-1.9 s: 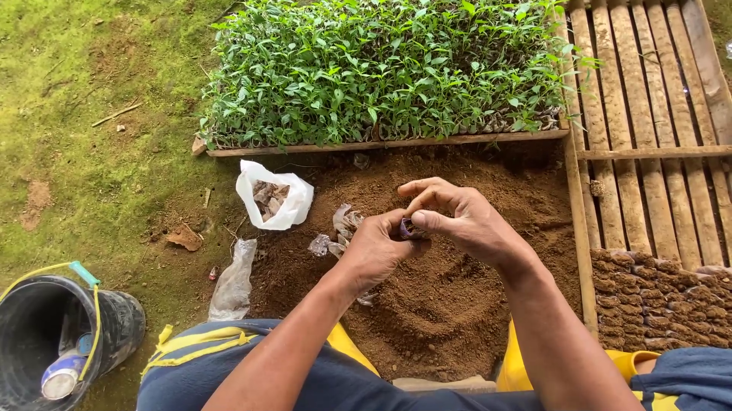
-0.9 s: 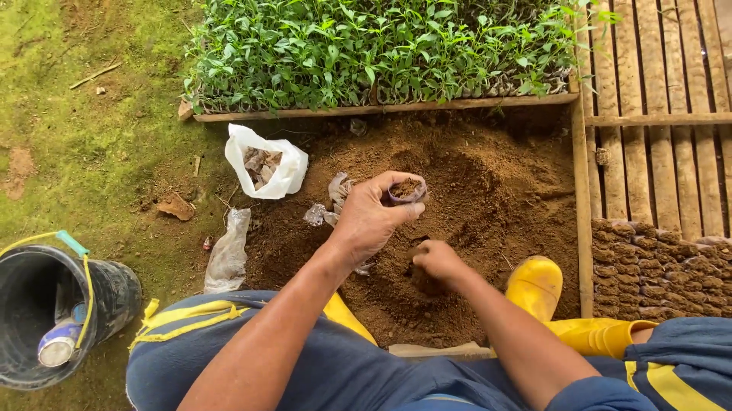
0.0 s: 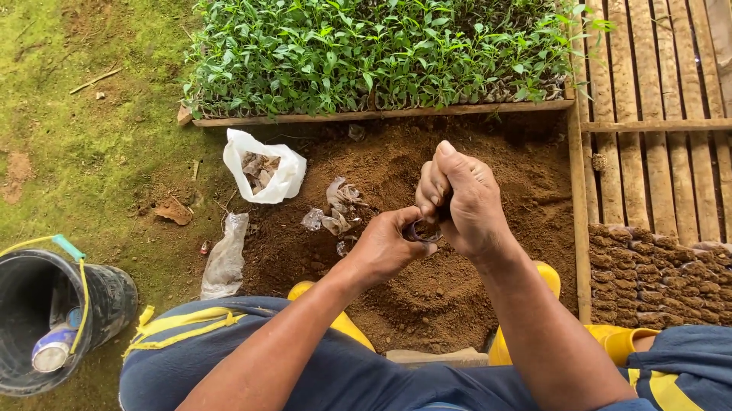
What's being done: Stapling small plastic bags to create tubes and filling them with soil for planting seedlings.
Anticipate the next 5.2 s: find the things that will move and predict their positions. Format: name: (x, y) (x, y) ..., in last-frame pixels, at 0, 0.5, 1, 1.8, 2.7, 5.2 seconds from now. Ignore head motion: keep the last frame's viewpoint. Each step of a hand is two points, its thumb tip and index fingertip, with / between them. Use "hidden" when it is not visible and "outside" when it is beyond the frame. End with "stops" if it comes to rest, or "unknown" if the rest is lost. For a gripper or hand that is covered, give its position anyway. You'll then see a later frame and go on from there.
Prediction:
small clear plastic seedling bag: (422, 232) (419, 230) (420, 225) (398, 194) (392, 198) (671, 239)
left hand: (435, 250)/(436, 226) (440, 251)/(436, 228) (438, 245)/(434, 224) (416, 214)/(416, 179) (392, 219)/(397, 156) unknown
right hand: (444, 141)/(447, 191) (446, 142)/(444, 194) (443, 148)/(429, 201) (452, 186)/(403, 190) (411, 221)/(405, 182) (682, 241)/(672, 237)

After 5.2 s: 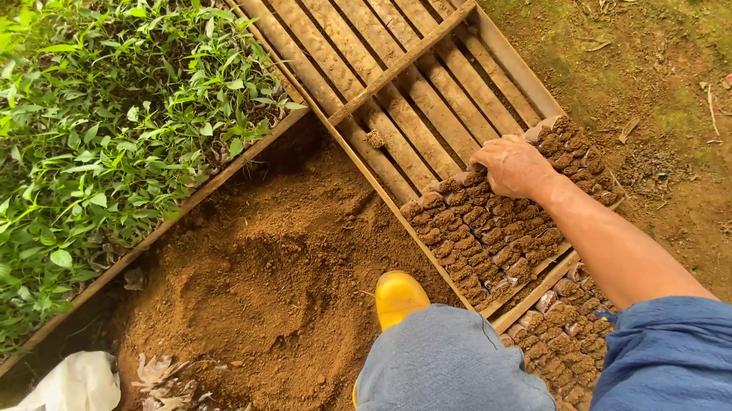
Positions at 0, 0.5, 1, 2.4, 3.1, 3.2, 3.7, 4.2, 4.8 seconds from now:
right hand: (488, 170)/(480, 168) (496, 174)/(474, 164) (475, 152)/(469, 144) outside outside outside outside outside outside

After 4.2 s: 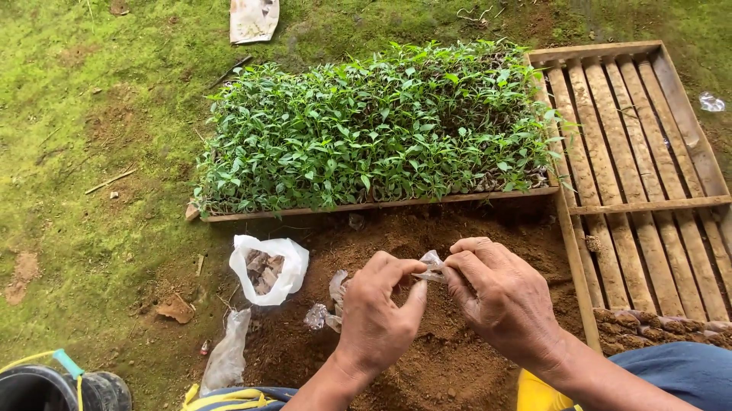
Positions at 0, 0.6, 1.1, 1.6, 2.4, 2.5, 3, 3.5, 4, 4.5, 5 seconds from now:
small clear plastic seedling bag: (431, 267) (427, 263) (434, 262) (436, 260) (439, 253) (439, 253) (438, 251) (410, 246) (383, 283) (371, 300) (414, 288)
left hand: (420, 280)/(425, 268) (432, 282)/(434, 271) (432, 277)/(433, 267) (430, 287)/(436, 280) (424, 297)/(433, 265) (425, 299)/(433, 263) (424, 298)/(435, 243) (404, 285)/(401, 239) (379, 312)/(383, 275) (374, 334)/(371, 294) (412, 322)/(417, 284)
right hand: (443, 269)/(449, 265) (436, 276)/(439, 268) (441, 269)/(432, 278) (447, 257)/(438, 265) (452, 247)/(443, 256) (451, 247)/(442, 257) (451, 245)/(442, 253) (452, 237)/(448, 228) (455, 271)/(459, 244) (413, 306)/(424, 292) (412, 353)/(413, 353)

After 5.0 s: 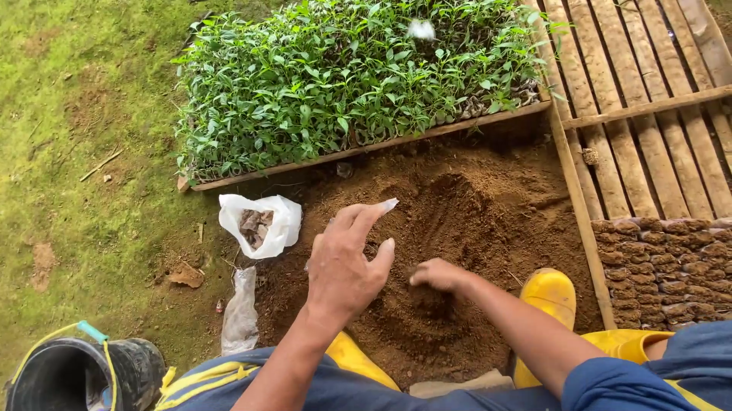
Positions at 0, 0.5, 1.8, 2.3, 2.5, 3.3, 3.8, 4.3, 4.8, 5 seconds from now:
small clear plastic seedling bag: (385, 207) (403, 231) (391, 226) (387, 213) (387, 212) (387, 230) (384, 227) (386, 229) (369, 218) (369, 217)
left hand: (386, 239)/(389, 203) (401, 261)/(404, 240) (395, 257)/(398, 228) (370, 236)/(375, 206) (374, 246)/(358, 208) (417, 247)/(407, 196) (407, 238)/(397, 210) (405, 240)/(395, 212) (385, 232)/(376, 200) (383, 231)/(373, 199)
right hand: (410, 283)/(413, 284) (438, 148)/(421, 168) (405, 238)/(378, 204) (383, 230)/(375, 225) (376, 232)/(370, 220) (384, 241)/(365, 233) (415, 192)/(391, 202) (421, 212)/(390, 225) (417, 213)/(411, 202) (402, 289)/(404, 259)

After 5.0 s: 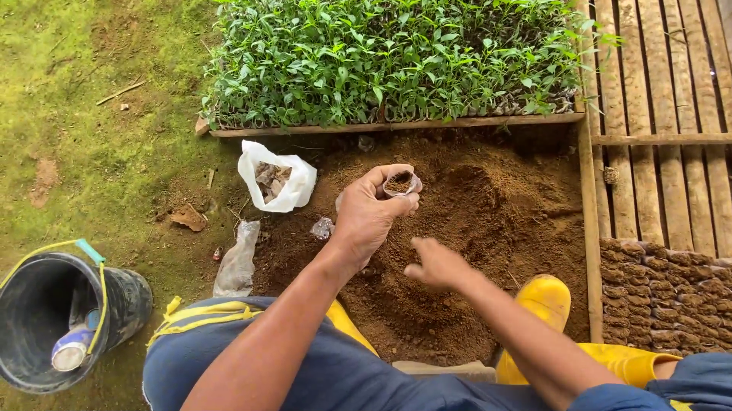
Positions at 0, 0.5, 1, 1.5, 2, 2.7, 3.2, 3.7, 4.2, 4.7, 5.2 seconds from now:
small clear plastic seedling bag: (401, 185) (407, 198) (429, 225) (433, 226) (418, 205) (417, 207) (425, 215) (426, 208) (421, 205) (415, 207) (421, 207)
left hand: (414, 201)/(409, 169) (420, 212)/(416, 180) (437, 245)/(441, 216) (441, 247)/(441, 230) (438, 225)/(434, 199) (436, 227)/(434, 195) (438, 240)/(438, 205) (446, 228)/(441, 197) (442, 225)/(435, 188) (432, 231)/(422, 184) (440, 229)/(425, 188)
right hand: (406, 270)/(412, 243) (431, 219)/(430, 236) (476, 133)/(470, 175) (448, 153)/(455, 206) (456, 185)/(414, 183) (443, 204)/(413, 204) (424, 205)/(420, 210) (461, 196)/(415, 191) (453, 200)/(398, 185) (424, 211)/(418, 177) (412, 221)/(414, 193)

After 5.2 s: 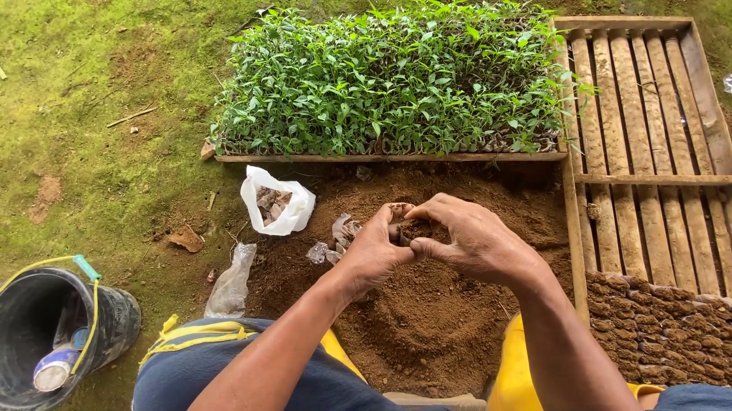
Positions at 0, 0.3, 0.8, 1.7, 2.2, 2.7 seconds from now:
small clear plastic seedling bag: (412, 232) (413, 237) (416, 239) (424, 236) (435, 231) (438, 231)
left hand: (429, 252)/(416, 214) (422, 266)/(418, 223) (418, 273)/(421, 230) (427, 269)/(422, 238) (432, 267)/(427, 241) (433, 265)/(426, 236)
right hand: (402, 244)/(405, 218) (407, 253)/(402, 225) (416, 253)/(410, 237) (426, 248)/(421, 237) (434, 240)/(428, 230) (438, 240)/(430, 228)

